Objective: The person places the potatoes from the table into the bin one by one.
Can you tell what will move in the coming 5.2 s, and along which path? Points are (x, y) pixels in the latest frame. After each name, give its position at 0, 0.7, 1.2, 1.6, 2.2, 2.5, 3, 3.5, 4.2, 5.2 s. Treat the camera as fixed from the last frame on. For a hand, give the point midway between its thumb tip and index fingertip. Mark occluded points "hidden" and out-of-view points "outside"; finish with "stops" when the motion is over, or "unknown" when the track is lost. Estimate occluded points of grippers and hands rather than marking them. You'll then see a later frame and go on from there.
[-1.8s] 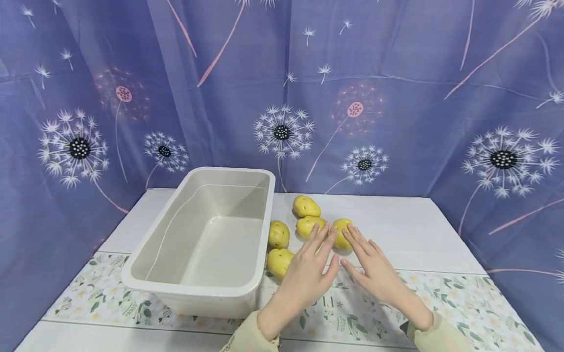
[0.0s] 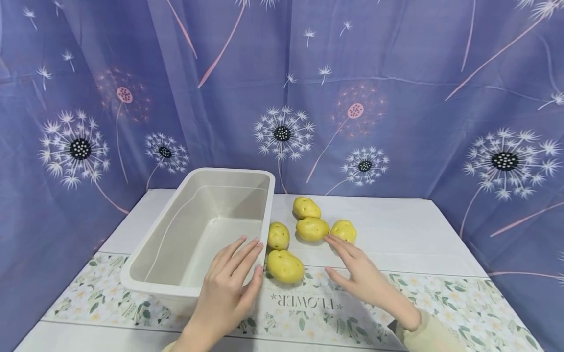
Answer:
left hand: (264, 257) (226, 257) (206, 257) (185, 255) (180, 255) stops
right hand: (328, 253) (320, 254) (316, 255) (310, 259) (302, 264) (297, 266) (290, 268) (285, 270) (281, 269) (275, 270)

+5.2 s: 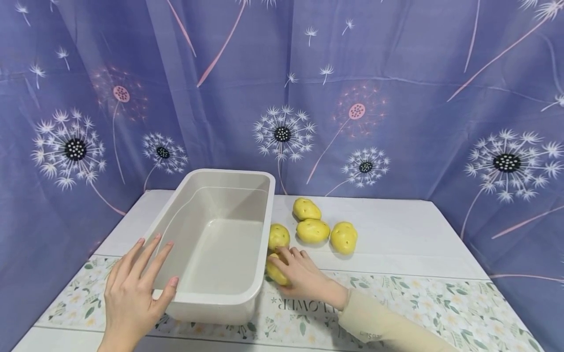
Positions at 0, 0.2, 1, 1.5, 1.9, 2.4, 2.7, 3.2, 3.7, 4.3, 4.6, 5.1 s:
yellow potato: (280, 269) (280, 269) (282, 269) (284, 268) (288, 264) (291, 261) (294, 257) (296, 252) (296, 247) (294, 240) (291, 238) (287, 235)
right hand: (275, 273) (275, 273) (277, 273) (280, 271) (284, 268) (288, 265) (290, 261) (292, 256) (291, 251) (289, 243) (287, 242) (282, 240)

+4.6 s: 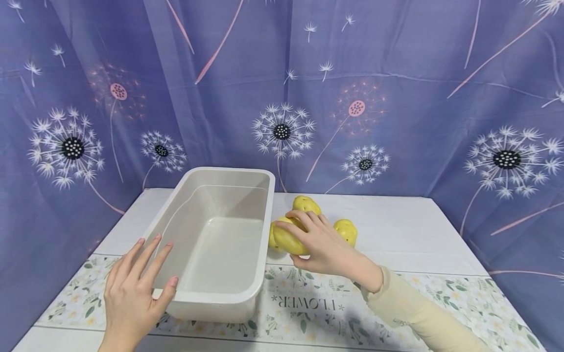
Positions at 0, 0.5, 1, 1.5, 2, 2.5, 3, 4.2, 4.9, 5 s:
yellow potato: (291, 237) (287, 233) (284, 230) (280, 226) (272, 224) (261, 223) (252, 222) (238, 223) (235, 225) (233, 224)
right hand: (287, 240) (282, 239) (280, 235) (274, 231) (266, 228) (257, 228) (247, 228) (234, 230) (230, 231) (229, 231)

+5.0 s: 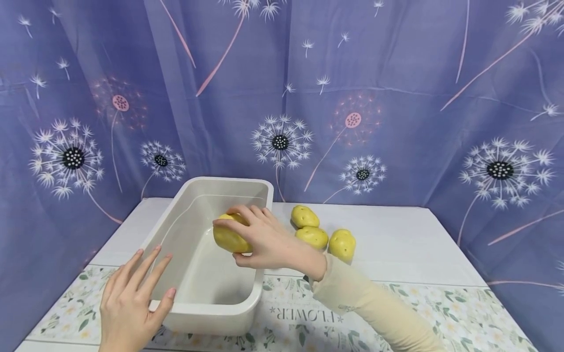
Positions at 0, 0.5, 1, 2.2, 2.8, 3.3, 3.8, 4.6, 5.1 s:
yellow potato: (232, 233) (226, 234) (231, 224) (233, 212) (234, 210) (233, 203) (233, 204) (212, 246) (212, 246)
right hand: (227, 240) (222, 240) (227, 228) (231, 214) (232, 212) (231, 206) (233, 207) (234, 205) (237, 210)

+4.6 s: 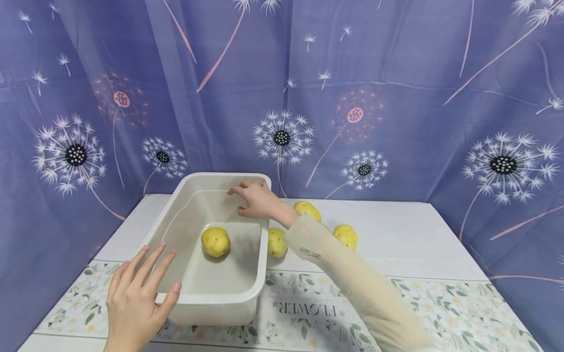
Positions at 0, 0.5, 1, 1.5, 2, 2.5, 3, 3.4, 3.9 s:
right hand: (236, 201) (239, 206) (242, 210) (249, 212) (252, 212) (255, 211) (260, 211) (264, 210) (271, 209)

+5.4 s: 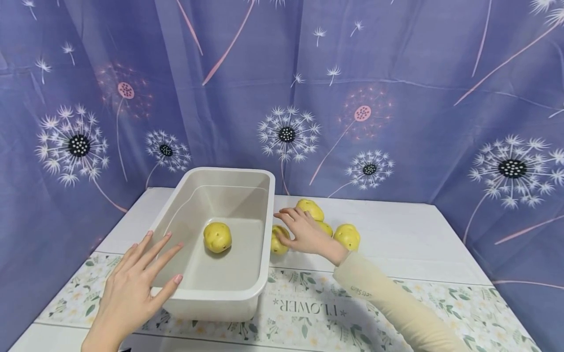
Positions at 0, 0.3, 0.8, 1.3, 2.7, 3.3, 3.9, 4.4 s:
right hand: (279, 224) (278, 228) (277, 236) (276, 238) (274, 242) (275, 242) (276, 237) (281, 232)

